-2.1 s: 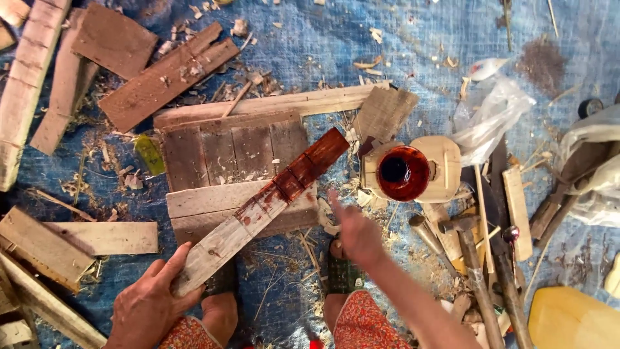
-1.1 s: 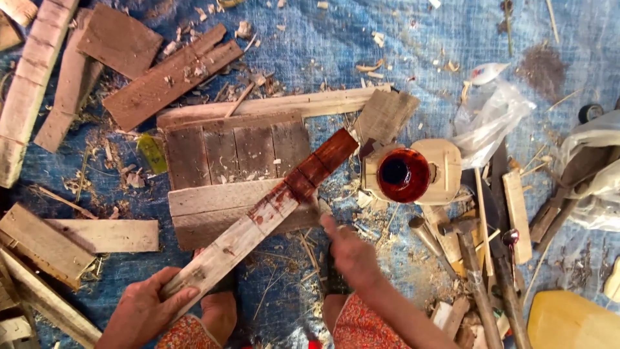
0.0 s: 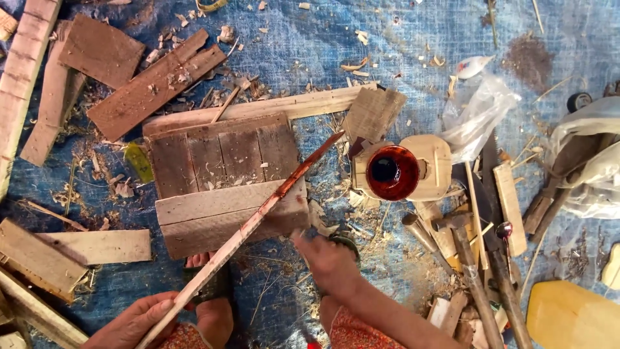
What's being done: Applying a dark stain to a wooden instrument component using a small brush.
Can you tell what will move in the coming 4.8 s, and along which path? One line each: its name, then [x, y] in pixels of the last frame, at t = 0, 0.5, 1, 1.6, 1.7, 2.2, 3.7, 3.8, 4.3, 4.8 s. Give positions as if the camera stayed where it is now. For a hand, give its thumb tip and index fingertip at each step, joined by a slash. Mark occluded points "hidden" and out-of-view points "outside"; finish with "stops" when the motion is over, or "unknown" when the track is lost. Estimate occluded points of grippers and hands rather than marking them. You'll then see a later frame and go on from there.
partly stained wooden fretboard: [242, 237] [239, 219] [240, 218] [251, 212] [251, 217] [253, 218] [250, 216] [250, 217] [249, 222] [245, 220]
small stain brush: [294, 233] [413, 186] [404, 188] [307, 214] [283, 218] [306, 186] [296, 194] [298, 191] [274, 230] [314, 183]
left hand: [168, 301]/[189, 304] [184, 300]/[180, 287] [191, 294]/[179, 280] [202, 295]/[200, 276] [202, 298]/[204, 287] [199, 298]/[206, 285] [195, 299]/[201, 288] [194, 299]/[201, 290] [188, 302]/[197, 289] [184, 303]/[193, 289]
right hand: [315, 243]/[302, 230] [417, 202]/[417, 187] [412, 208]/[413, 190] [339, 247]/[324, 216] [316, 230]/[300, 213] [321, 213]/[307, 187] [313, 217]/[293, 191] [315, 217]/[293, 190] [318, 241]/[288, 219] [328, 215]/[321, 189]

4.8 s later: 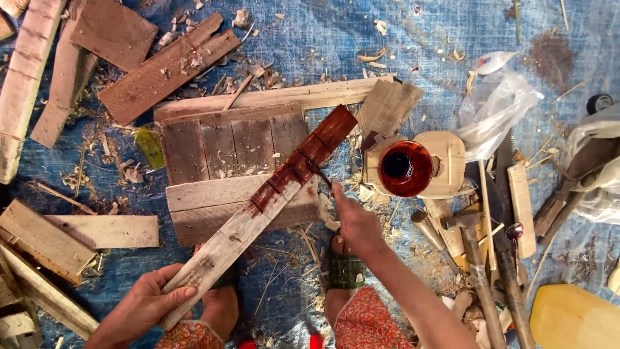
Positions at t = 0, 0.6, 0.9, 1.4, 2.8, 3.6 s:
small stain brush: [325, 178] [332, 184] [323, 186] [313, 178] [322, 172] [308, 213]
left hand: [193, 292]/[201, 279] [193, 294]/[202, 284] [195, 292]/[202, 282] [191, 289]/[198, 276] [195, 280]/[200, 269] [197, 277]/[203, 264]
right hand: [337, 211]/[332, 185] [351, 214]/[344, 186] [336, 212]/[325, 181] [330, 206]/[323, 178] [342, 201]/[337, 176] [334, 235]/[317, 211]

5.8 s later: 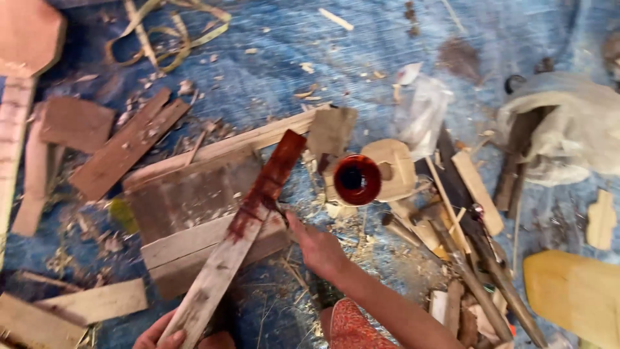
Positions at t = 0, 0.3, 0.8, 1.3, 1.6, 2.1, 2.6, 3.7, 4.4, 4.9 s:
partly stained wooden fretboard: [235, 242] [223, 254] [221, 258] [221, 259] [218, 261] [216, 264] [215, 259] [221, 246] [204, 246] [209, 246]
small stain brush: [281, 210] [272, 211] [249, 224] [253, 249] [260, 234] [264, 236] [251, 231] [273, 208] [349, 185] [349, 198]
left hand: [179, 339]/[182, 315] outside/[177, 323] outside/[175, 329] outside/[173, 328] outside/[170, 328] outside/[168, 332] outside/[167, 335] outside/[153, 326] outside/[154, 330] outside/[159, 325]
right hand: [307, 242]/[283, 217] [297, 240]/[280, 212] [271, 247]/[243, 223] [283, 265]/[260, 244] [283, 254]/[264, 233] [285, 260]/[273, 233] [274, 247]/[248, 230] [294, 249]/[274, 219] [359, 211]/[360, 187] [363, 218]/[357, 200]

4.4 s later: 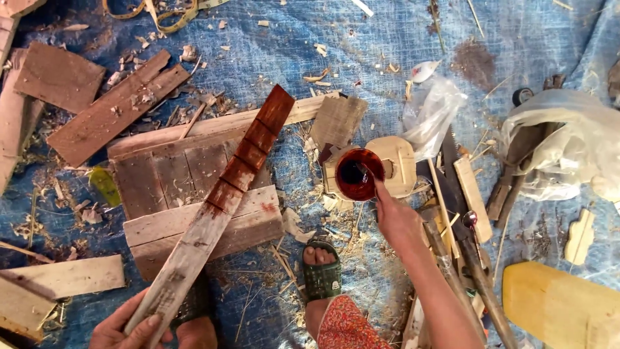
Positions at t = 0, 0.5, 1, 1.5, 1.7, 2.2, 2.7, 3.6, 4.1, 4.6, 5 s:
partly stained wooden fretboard: [211, 215] [216, 216] [222, 226] [222, 228] [219, 230] [222, 226] [217, 225] [233, 235] [239, 242] [235, 245] [233, 247]
small stain brush: [371, 175] [367, 188] [277, 222] [256, 229] [278, 199] [263, 206] [269, 177] [282, 194] [274, 235] [278, 203] [288, 217]
left hand: [156, 323]/[154, 291] [157, 321]/[158, 287] [162, 321]/[172, 291] [161, 324]/[173, 293] [161, 325]/[175, 293] [160, 322]/[170, 293] [162, 324]/[164, 293] [167, 326]/[178, 298] [171, 330]/[179, 301] [165, 331]/[177, 303] [163, 335]/[173, 307]
right hand: [377, 203]/[381, 179] [380, 211]/[375, 192] [303, 243]/[289, 221] [284, 232]/[261, 213] [291, 216]/[276, 199] [289, 224]/[275, 197] [282, 208]/[280, 178] [303, 227]/[290, 196] [303, 251]/[286, 223] [308, 242]/[291, 205] [306, 249]/[298, 221]

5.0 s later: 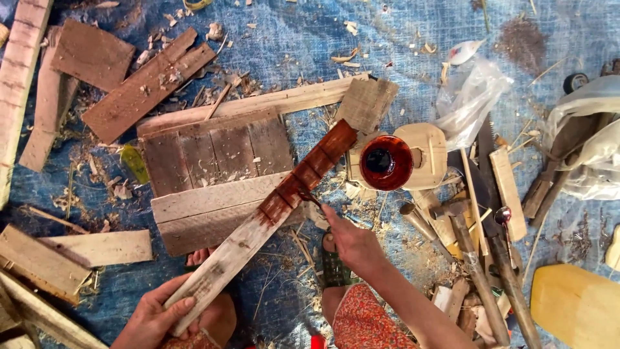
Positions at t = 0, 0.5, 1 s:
small stain brush: [314, 201] [312, 218] [297, 203]
right hand: [331, 234]/[325, 206] [331, 241]/[324, 216] [327, 225]/[303, 201]

